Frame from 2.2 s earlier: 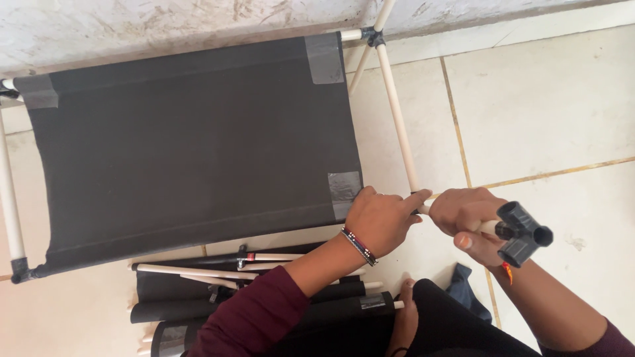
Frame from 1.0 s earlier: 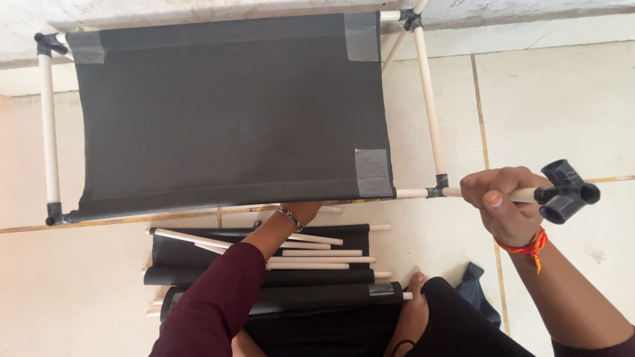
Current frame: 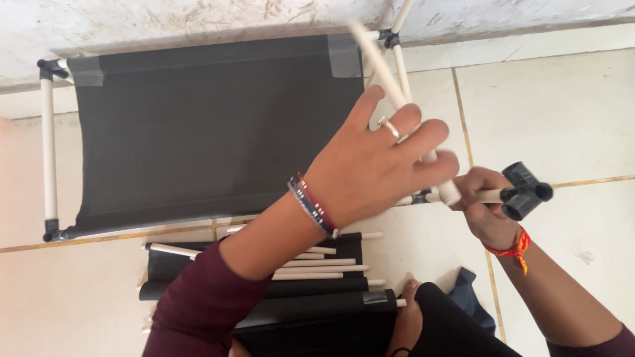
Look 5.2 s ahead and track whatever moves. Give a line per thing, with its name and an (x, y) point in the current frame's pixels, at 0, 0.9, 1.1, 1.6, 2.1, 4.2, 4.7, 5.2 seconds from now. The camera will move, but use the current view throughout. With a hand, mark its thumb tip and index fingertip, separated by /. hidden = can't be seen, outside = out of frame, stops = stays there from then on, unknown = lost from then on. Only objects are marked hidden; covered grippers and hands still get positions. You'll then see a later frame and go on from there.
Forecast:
white pipe with black corner connector: (486, 196) (483, 207) (483, 208) (481, 212) (480, 212) (461, 222) (462, 233) (465, 237)
white plastic pipe: (402, 107) (474, 75) (479, 75) (495, 76) (496, 76) (472, 80) (479, 80) (480, 90)
left hand: (428, 163)/(440, 163) (484, 134)/(509, 112) (486, 136)/(505, 119) (492, 134)/(518, 111) (488, 145)/(522, 116) outside unknown
right hand: (468, 201)/(470, 201) (538, 213)/(512, 190) (536, 235)/(501, 196) (510, 241)/(512, 201) (506, 239)/(515, 201) (498, 211)/(492, 204) (507, 212)/(481, 204) (523, 213)/(488, 201)

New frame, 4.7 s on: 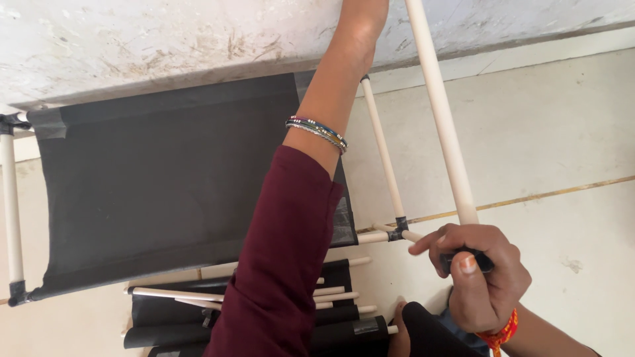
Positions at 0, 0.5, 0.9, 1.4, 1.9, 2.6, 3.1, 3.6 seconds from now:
white pipe with black corner connector: (444, 250) (447, 253) (447, 263) (444, 261) (437, 229) (468, 222) stops
white plastic pipe: (440, 107) (447, 109) (446, 108) (448, 107) (442, 101) (490, 115) hidden hidden
white pipe with connector and red tape: hidden hidden (263, 289) (263, 289) (263, 289) (263, 289) (263, 289) (245, 305)
right hand: (470, 249)/(447, 239) (484, 252)/(453, 235) (471, 242)/(436, 236) (484, 236)/(452, 241) (472, 217)/(443, 206) (355, 334)/(341, 319) (282, 299)/(283, 280) (265, 301)/(259, 294)

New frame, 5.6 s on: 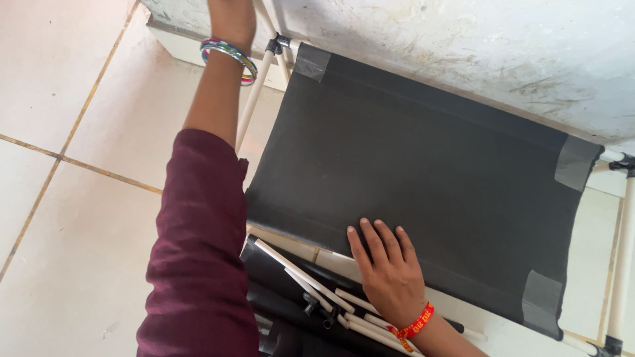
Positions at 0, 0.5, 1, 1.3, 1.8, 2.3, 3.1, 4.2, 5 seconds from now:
black plastic corner connector: (311, 304) (311, 304) (311, 304) (311, 304) (311, 304) (311, 304) (311, 304) (323, 288) (343, 275)
white plastic pipe: hidden hidden hidden hidden hidden hidden hidden (374, 302) (392, 317)
right hand: (369, 251)/(352, 227) (360, 251)/(348, 227) (360, 252)/(347, 227) (358, 251)/(346, 226) (361, 252)/(347, 228) (365, 247)/(351, 224) (349, 298)/(341, 286) (353, 300)/(352, 291) (364, 309)/(362, 292)

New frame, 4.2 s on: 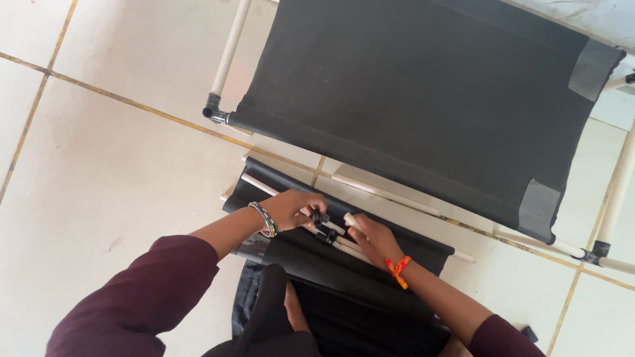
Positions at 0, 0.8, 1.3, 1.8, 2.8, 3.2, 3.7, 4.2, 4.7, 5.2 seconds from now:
black plastic corner connector: (319, 217) (336, 195) (350, 215) (372, 167) (76, 25) (74, 27) (75, 43) (100, 66) (78, 48) (83, 41)
white plastic pipe: (369, 234) (384, 235) (414, 241) (422, 235) (155, 92) (153, 93) (156, 102) (169, 108) (156, 101) (160, 96)
left hand: (310, 221)/(322, 213) (342, 213)/(347, 181) (359, 228)/(356, 205) (379, 198)/(364, 146) (118, 66)/(124, 56) (116, 71)/(122, 55) (113, 89)/(127, 62) (133, 104)/(155, 84) (130, 98)/(154, 82) (158, 101)/(175, 90)
right hand: (349, 231)/(348, 224) (356, 228)/(354, 212) (375, 231)/(370, 213) (376, 200)/(374, 188) (335, 178)/(339, 150) (337, 178)/(338, 151) (339, 175)/(337, 151) (344, 173)/(336, 153) (350, 171)/(334, 153) (345, 196)/(328, 189)

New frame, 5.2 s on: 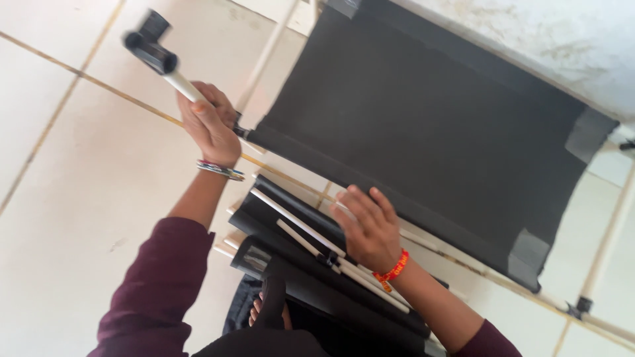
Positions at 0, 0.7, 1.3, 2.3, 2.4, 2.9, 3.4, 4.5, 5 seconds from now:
black plastic corner connector: (149, 44) (170, 40) (155, 40) stops
white plastic pipe: (198, 97) (211, 93) (199, 96) stops
black fabric shelf with rods: (332, 253) (332, 253) (332, 253) (329, 271) (329, 277) (336, 289) (352, 276) (516, 74) (439, 146)
long white plastic pipe: (299, 222) (299, 222) (299, 222) (286, 230) (293, 232) (316, 241) stops
black plastic corner connector: (327, 259) (327, 259) (327, 259) (328, 250) (327, 245) (322, 229) stops
white plastic pipe: (372, 283) (372, 283) (382, 290) (394, 286) (401, 285) (425, 278) (434, 290) stops
white plastic pipe: (373, 290) (373, 290) (374, 293) hidden hidden hidden hidden (395, 268) (395, 268)
left hand: (197, 102)/(211, 93) (220, 107)/(233, 101) (271, 168)/(267, 171) (301, 286)/(309, 265) (306, 291)/(314, 265) (304, 297)/(312, 269) (326, 261)/(318, 230) unknown
right hand: (352, 213)/(336, 204) (371, 245)/(370, 229) (351, 285)/(357, 268) (333, 273)/(322, 254) (339, 261)/(330, 245) (357, 285)/(351, 255) (392, 319)/(368, 275) (541, 215)/(554, 189) (463, 233)/(479, 199)

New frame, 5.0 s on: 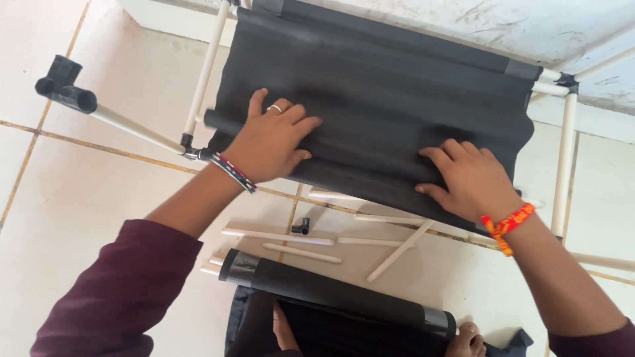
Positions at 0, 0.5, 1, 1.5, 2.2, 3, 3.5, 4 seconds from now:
black fabric shelf with rods: (372, 114) (370, 115) (367, 110) (368, 111) (386, 103) (369, 106) (367, 109) (368, 115)
left hand: (304, 159)/(313, 124) (295, 181)/(295, 156) (294, 138)/(303, 131) (307, 178)/(312, 162) (334, 177)/(322, 161) (498, 215)/(505, 210) (514, 218)/(515, 214) (509, 224)/(516, 217)
right hand: (419, 188)/(424, 153) (433, 216)/(432, 191) (436, 188)/(437, 164) (422, 65)/(425, 50) (469, 75)/(493, 46) outside/(608, 213) (556, 224)/(547, 220) (546, 221)/(540, 222)

